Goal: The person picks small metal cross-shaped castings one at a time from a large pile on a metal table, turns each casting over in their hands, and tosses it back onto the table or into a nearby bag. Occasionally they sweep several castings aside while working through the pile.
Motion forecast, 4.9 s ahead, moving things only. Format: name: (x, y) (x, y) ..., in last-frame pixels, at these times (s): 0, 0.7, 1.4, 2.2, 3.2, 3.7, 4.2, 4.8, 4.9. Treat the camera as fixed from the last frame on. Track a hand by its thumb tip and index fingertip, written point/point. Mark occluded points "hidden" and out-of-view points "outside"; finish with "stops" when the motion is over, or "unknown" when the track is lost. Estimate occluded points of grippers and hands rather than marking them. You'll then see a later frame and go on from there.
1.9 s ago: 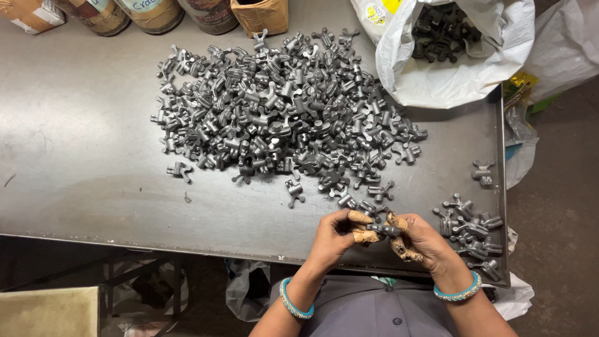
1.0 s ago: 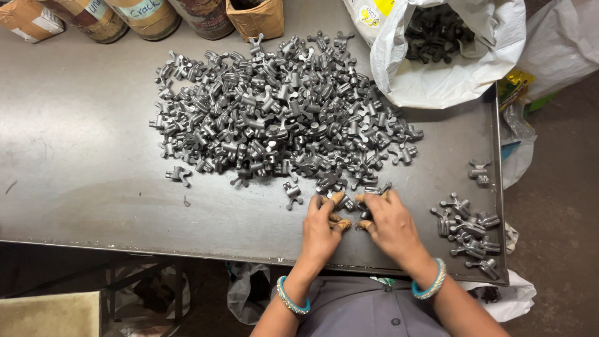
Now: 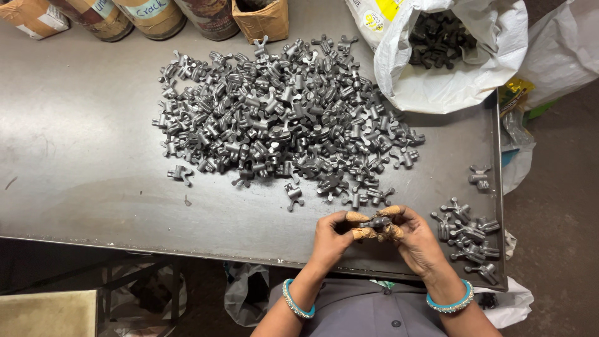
small metal cross-shaped casting: (377, 223) (209, 173) hidden hidden hidden hidden hidden hidden hidden
small metal cross-shaped casting: (379, 197) (370, 206) (382, 203) (387, 223) (387, 226) (381, 224) (376, 238) hidden hidden
left hand: (365, 231)/(365, 220) (219, 163)/(207, 158) (243, 110)/(231, 96) (369, 234)/(369, 221) (371, 230)/(363, 206) (376, 240)/(373, 210) (365, 247)/(365, 227) (336, 202)/(333, 171) (338, 202)/(337, 175)
right hand: (391, 228)/(387, 214) (360, 213)/(366, 197) (369, 212)/(376, 190) (396, 228)/(396, 212) (404, 229)/(399, 213) (398, 221)/(386, 218) (388, 240)/(387, 228) (365, 210)/(366, 197) (374, 214)/(372, 201)

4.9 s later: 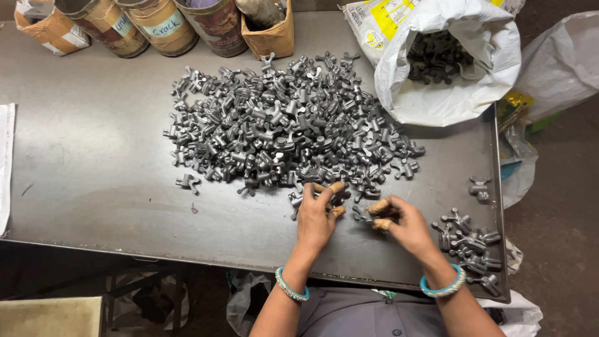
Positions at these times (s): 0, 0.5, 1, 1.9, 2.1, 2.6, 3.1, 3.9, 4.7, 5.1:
small metal cross-shaped casting: (363, 216) (384, 232) (376, 235) hidden hidden hidden hidden hidden hidden hidden
small metal cross-shaped casting: hidden hidden hidden (352, 208) (358, 208) (378, 227) (380, 235) (398, 241) (380, 232) (375, 237)
small metal cross-shaped casting: hidden hidden hidden hidden (338, 202) (350, 218) (356, 216) stops
left hand: (340, 210)/(339, 184) (355, 222)/(353, 204) (368, 238)/(372, 220) (336, 224)/(323, 176) (333, 228)/(328, 182) (341, 237)/(344, 204) (360, 239)/(361, 225) (385, 246)/(396, 235) (365, 236)/(362, 225) (358, 239)/(359, 229)
right hand: (374, 223)/(373, 209) (397, 238)/(395, 227) (394, 234)/(376, 224) (341, 220)/(362, 195) (349, 220)/(365, 200) (386, 235)/(391, 215) (392, 239)/(389, 222) (394, 240)/(382, 227) (398, 234)/(390, 228) (389, 238)/(384, 231)

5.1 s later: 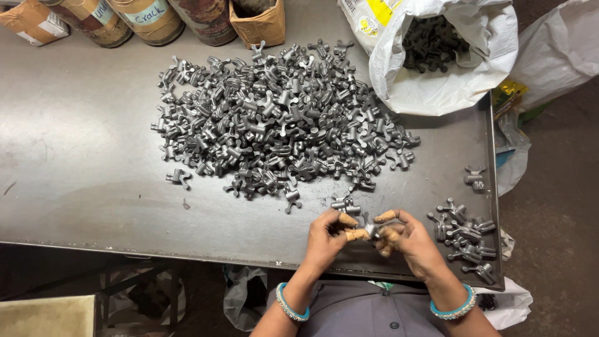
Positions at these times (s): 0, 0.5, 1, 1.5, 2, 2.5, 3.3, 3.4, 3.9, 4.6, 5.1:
small metal cross-shaped casting: (372, 229) (431, 52) hidden hidden hidden hidden hidden hidden hidden hidden hidden
small metal cross-shaped casting: (351, 209) (351, 209) (365, 230) (379, 231) (386, 227) (389, 230) hidden hidden hidden hidden hidden
small metal cross-shaped casting: (341, 202) (339, 205) (345, 205) (359, 208) (359, 208) (359, 208) (359, 208) hidden hidden hidden hidden
left hand: (354, 232)/(355, 222) (334, 227)/(329, 200) (338, 230)/(340, 201) (359, 230)/(366, 219) (370, 237)/(372, 223) (376, 237)/(378, 219) (361, 204)/(369, 158) (358, 202)/(382, 154) (368, 199)/(396, 154) (388, 195)/(415, 163) (374, 199)/(403, 161)
right hand: (385, 231)/(380, 223) (368, 214)/(363, 195) (375, 242)/(376, 226) (393, 238)/(386, 226) (401, 220)/(383, 217) (394, 221)/(382, 222) (402, 219)/(397, 204) (397, 235)/(391, 215) (391, 222)/(389, 217) (396, 229)/(395, 220) (389, 230)/(389, 224)

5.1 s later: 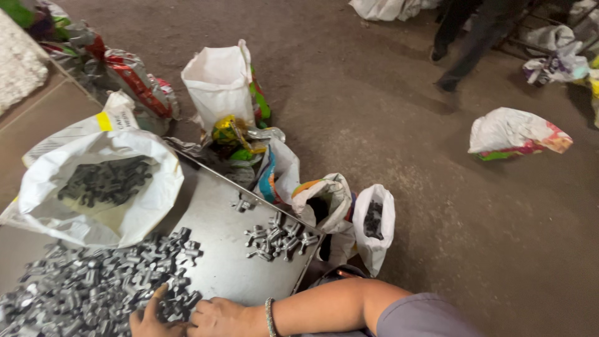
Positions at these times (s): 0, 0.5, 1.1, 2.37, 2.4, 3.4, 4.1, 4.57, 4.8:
small metal cross-shaped casting: hidden hidden (218, 303) (224, 301) (225, 301) (229, 304) (162, 238) hidden hidden
small metal cross-shaped casting: hidden hidden hidden hidden hidden (163, 336) (163, 336) (193, 316) (202, 311)
left hand: (184, 318)/(165, 274) (168, 332)/(150, 295) outside/(140, 304) outside outside outside outside outside outside
right hand: (199, 334)/(197, 329) outside (206, 317)/(196, 307) (202, 318)/(195, 311) (202, 318)/(195, 312) (197, 316)/(196, 322) (167, 311)/(152, 296) (202, 306)/(190, 300) (209, 307)/(200, 296)

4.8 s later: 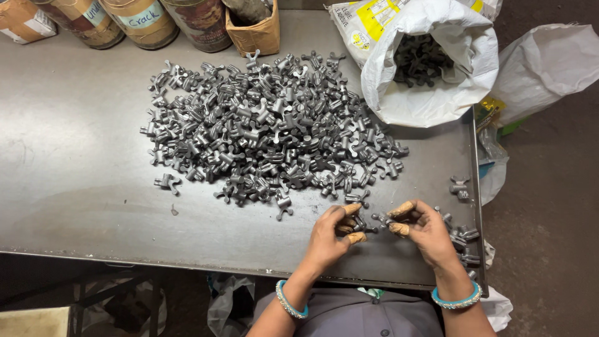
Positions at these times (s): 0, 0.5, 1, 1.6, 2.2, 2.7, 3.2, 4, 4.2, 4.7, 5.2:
small metal cross-shaped casting: (384, 221) (374, 230) (391, 234) (387, 233) (380, 233) (373, 230) (366, 236) (211, 164) (148, 89) hidden hidden
small metal cross-shaped casting: (358, 198) (358, 198) (358, 198) (358, 198) (358, 198) (358, 198) (358, 198) (354, 213) (355, 210) (364, 209) (383, 219)
left hand: (355, 236)/(358, 206) (361, 236)/(364, 221) (382, 244)/(389, 231) (376, 242)/(384, 227) (367, 242)/(368, 227) (362, 236)/(361, 232) (353, 237)/(352, 233) (235, 155)/(228, 162) (174, 74)/(164, 77) (253, 111)/(240, 103) (373, 235)/(370, 215)
right hand: (393, 227)/(395, 213) (385, 236)/(380, 226) (390, 237)/(380, 219) (383, 236)/(373, 223) (386, 237)/(380, 222) (391, 228)/(382, 220) (376, 237)/(374, 224) (357, 226)/(351, 213) (356, 224)/(348, 208) (359, 217)/(361, 201) (385, 229)/(390, 212)

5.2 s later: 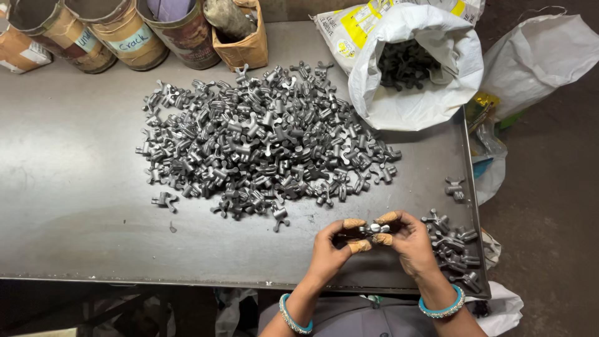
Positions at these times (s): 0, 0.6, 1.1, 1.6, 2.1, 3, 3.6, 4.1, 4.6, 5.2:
small metal cross-shaped casting: (374, 228) (402, 241) (426, 231) hidden hidden hidden hidden hidden hidden hidden
small metal cross-shaped casting: (355, 234) (355, 234) (355, 234) (370, 233) (375, 234) (372, 232) hidden hidden hidden hidden
small metal cross-shaped casting: hidden hidden (322, 192) (330, 211) (337, 210) (337, 210) (335, 216) (336, 227) (344, 222) (355, 216)
small metal cross-shaped casting: hidden hidden hidden (344, 192) (344, 192) (344, 192) (349, 194) (370, 228) (367, 229) (387, 249)
left hand: (365, 245)/(362, 224) (350, 234)/(346, 206) (328, 228)/(328, 180) (330, 236)/(331, 196) (351, 244)/(358, 229) (344, 242)/(343, 232) (333, 239)/(324, 210) (337, 238)/(329, 210) (348, 241)/(351, 217) (377, 253)/(382, 236)
right hand: (379, 237)/(383, 220) (409, 249)/(412, 237) (415, 230)/(419, 218) (372, 245)/(374, 220) (390, 239)/(382, 221) (382, 225)/(375, 238) (351, 208)/(346, 187) (379, 235)/(378, 215) (384, 240)/(383, 225) (388, 245)/(377, 229)

